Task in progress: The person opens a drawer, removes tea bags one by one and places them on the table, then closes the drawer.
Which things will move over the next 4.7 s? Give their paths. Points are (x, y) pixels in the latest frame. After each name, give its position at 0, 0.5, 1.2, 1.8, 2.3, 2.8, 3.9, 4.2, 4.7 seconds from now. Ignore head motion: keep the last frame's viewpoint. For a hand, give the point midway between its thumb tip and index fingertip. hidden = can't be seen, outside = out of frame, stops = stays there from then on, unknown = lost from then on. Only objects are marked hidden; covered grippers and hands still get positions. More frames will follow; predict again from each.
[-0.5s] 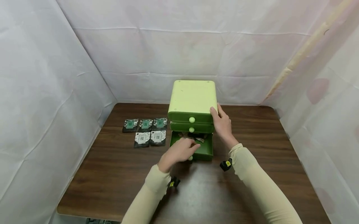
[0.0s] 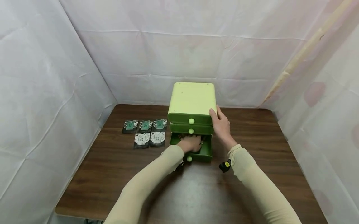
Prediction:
beige and black tea bag: hidden hidden hidden (171, 146) (159, 148) (157, 153) stops
left hand: (202, 140) (197, 145) (197, 142) (167, 147) (156, 151) (160, 158) (162, 157) (165, 154) (183, 143)

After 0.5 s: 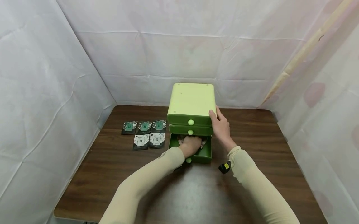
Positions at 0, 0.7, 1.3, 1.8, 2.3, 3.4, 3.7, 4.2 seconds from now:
beige and black tea bag: hidden hidden (170, 148) (158, 149) (156, 155) (157, 153) (158, 156) (158, 156)
left hand: (197, 146) (197, 143) (166, 149) (156, 152) (160, 160) (161, 159) (165, 155) (183, 145)

